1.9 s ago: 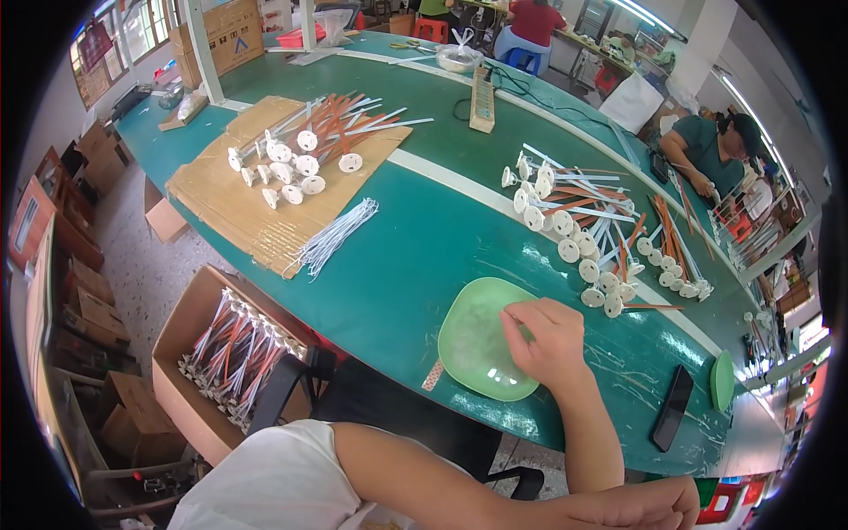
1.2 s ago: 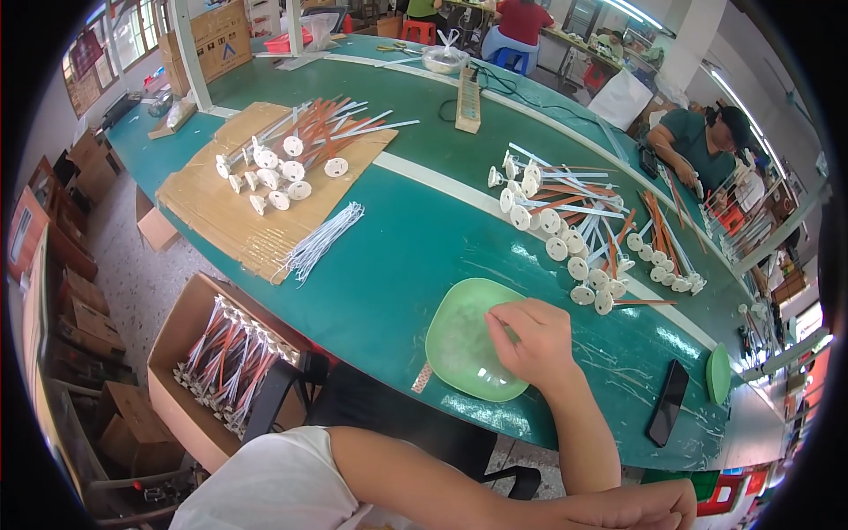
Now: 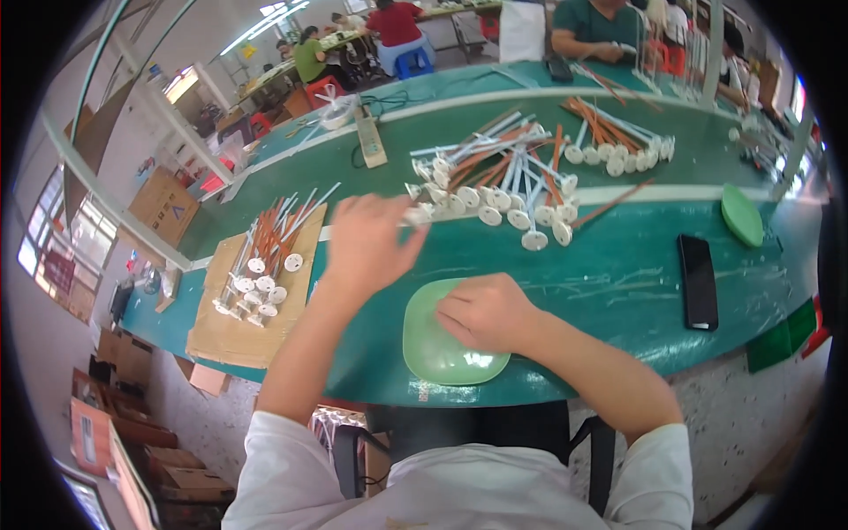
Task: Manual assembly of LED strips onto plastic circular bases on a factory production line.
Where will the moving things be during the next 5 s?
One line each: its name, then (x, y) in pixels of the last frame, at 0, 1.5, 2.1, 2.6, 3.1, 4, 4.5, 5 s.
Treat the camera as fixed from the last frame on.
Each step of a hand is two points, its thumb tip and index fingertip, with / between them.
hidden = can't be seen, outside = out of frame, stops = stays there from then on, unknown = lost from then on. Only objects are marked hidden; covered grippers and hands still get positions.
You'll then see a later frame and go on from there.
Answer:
LED strip with round white base: hidden (416, 221) (383, 216) (379, 237) (384, 243) (384, 267) (384, 277) (385, 275)
left hand: (423, 225)/(413, 208) (426, 264)/(458, 255) (412, 240)/(431, 232) (419, 263)/(434, 237) (408, 259)/(428, 238) (413, 273)/(436, 233) (428, 290)/(440, 235) (437, 291)/(446, 241)
right hand: (454, 316)/(457, 314) (466, 266)/(463, 248) (474, 339)/(475, 336) (463, 284)/(465, 282) (462, 276)/(461, 266) (463, 273)/(459, 266) (455, 283)/(451, 278) (467, 293)/(458, 285)

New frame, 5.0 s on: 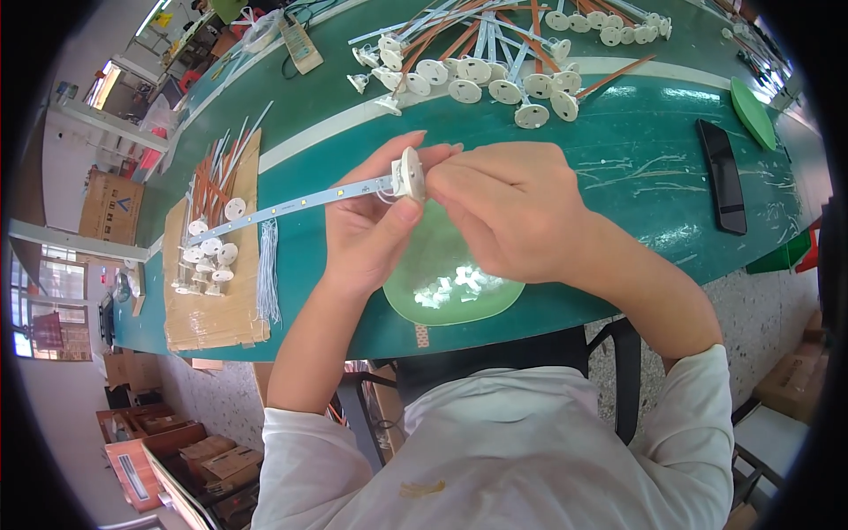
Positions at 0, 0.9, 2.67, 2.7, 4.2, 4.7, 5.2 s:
LED strip with round white base: hidden hidden (409, 72) (406, 71) (388, 114) (329, 114) (355, 113)
left hand: (416, 201)/(415, 127) (400, 193)/(413, 126) (405, 125)/(385, 112) (409, 122)/(388, 110) (407, 181)/(434, 150) (365, 146)/(388, 124) (395, 149)/(411, 128)
right hand: (459, 196)/(444, 187) (438, 186)/(431, 176) (446, 198)/(445, 192) (448, 195)/(446, 187) (444, 180)/(429, 164) (457, 259)/(438, 245) (451, 259)/(444, 251)

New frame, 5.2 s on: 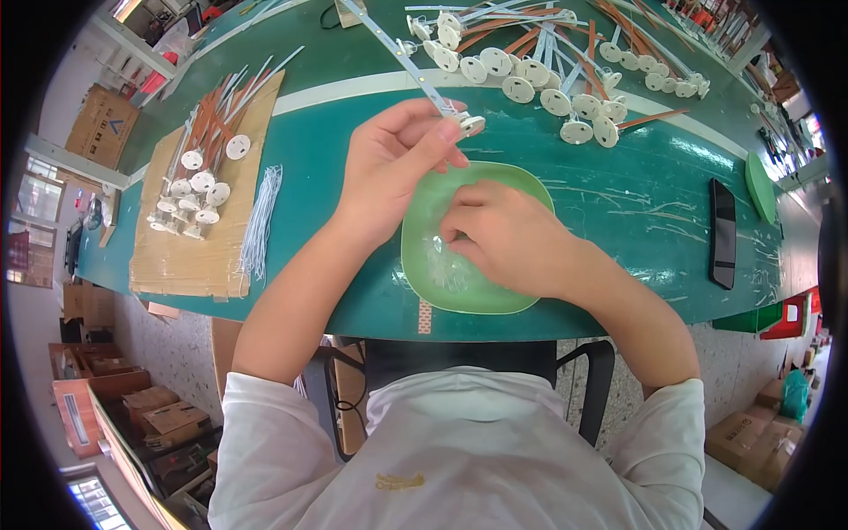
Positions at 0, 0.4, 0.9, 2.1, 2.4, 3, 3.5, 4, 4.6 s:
LED strip with round white base: (415, 73) (407, 74) (384, 109) (391, 128) (385, 137) (378, 123) (175, 136) hidden hidden
left hand: (450, 120)/(464, 106) (450, 126)/(455, 106) (450, 142)/(452, 91) (422, 147)/(454, 102) (440, 160)/(457, 106) (437, 156)/(440, 94) (185, 147)/(171, 134) (366, 54)/(345, 47) (453, 51)/(437, 40)
right hand: (465, 248)/(461, 237) (467, 240)/(467, 233) (490, 161)/(485, 143) (489, 177)/(488, 163) (500, 172)/(499, 159) (477, 168)/(484, 150) (470, 190)/(472, 183) (461, 207)/(466, 197) (463, 209)/(473, 208)

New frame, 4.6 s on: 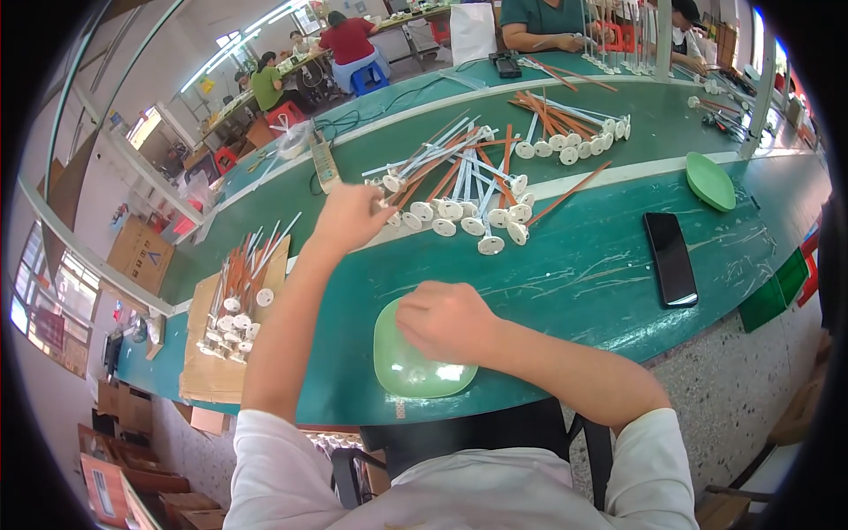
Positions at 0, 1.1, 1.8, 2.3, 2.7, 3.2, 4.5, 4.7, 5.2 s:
LED strip with round white base: (404, 183) (364, 255) (365, 264) (360, 266) (357, 262) (355, 265) (327, 269) (329, 274) (331, 275)
left hand: (395, 211)/(384, 204) (377, 308)/(390, 269) (379, 309)/(391, 280) (402, 327)/(389, 279) (404, 328)/(389, 280) (401, 323)/(386, 279) (372, 295)/(368, 270) stops
right hand: (413, 328)/(419, 326) (409, 308)/(397, 294) (406, 316)/(398, 304) (434, 256)/(432, 259) (427, 288)/(425, 277) (447, 368)/(443, 365) (409, 339)/(410, 335) (407, 321)/(401, 315) (411, 299)/(392, 289)

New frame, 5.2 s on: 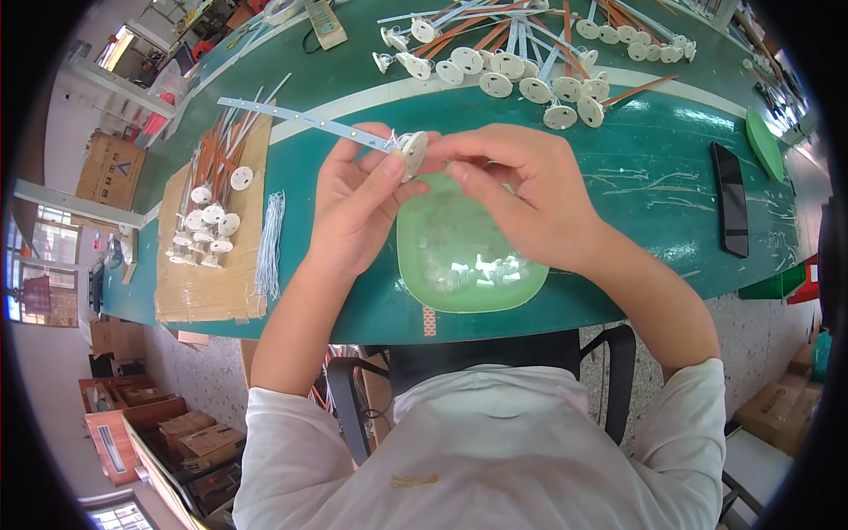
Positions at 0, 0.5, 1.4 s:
LED strip with round white base: (338, 129) (339, 131) (348, 161)
left hand: (395, 159)/(395, 128) (373, 147)/(382, 124) (404, 190)/(391, 144)
right hand: (465, 167)/(436, 150) (470, 159)/(455, 144) (460, 181)/(455, 173)

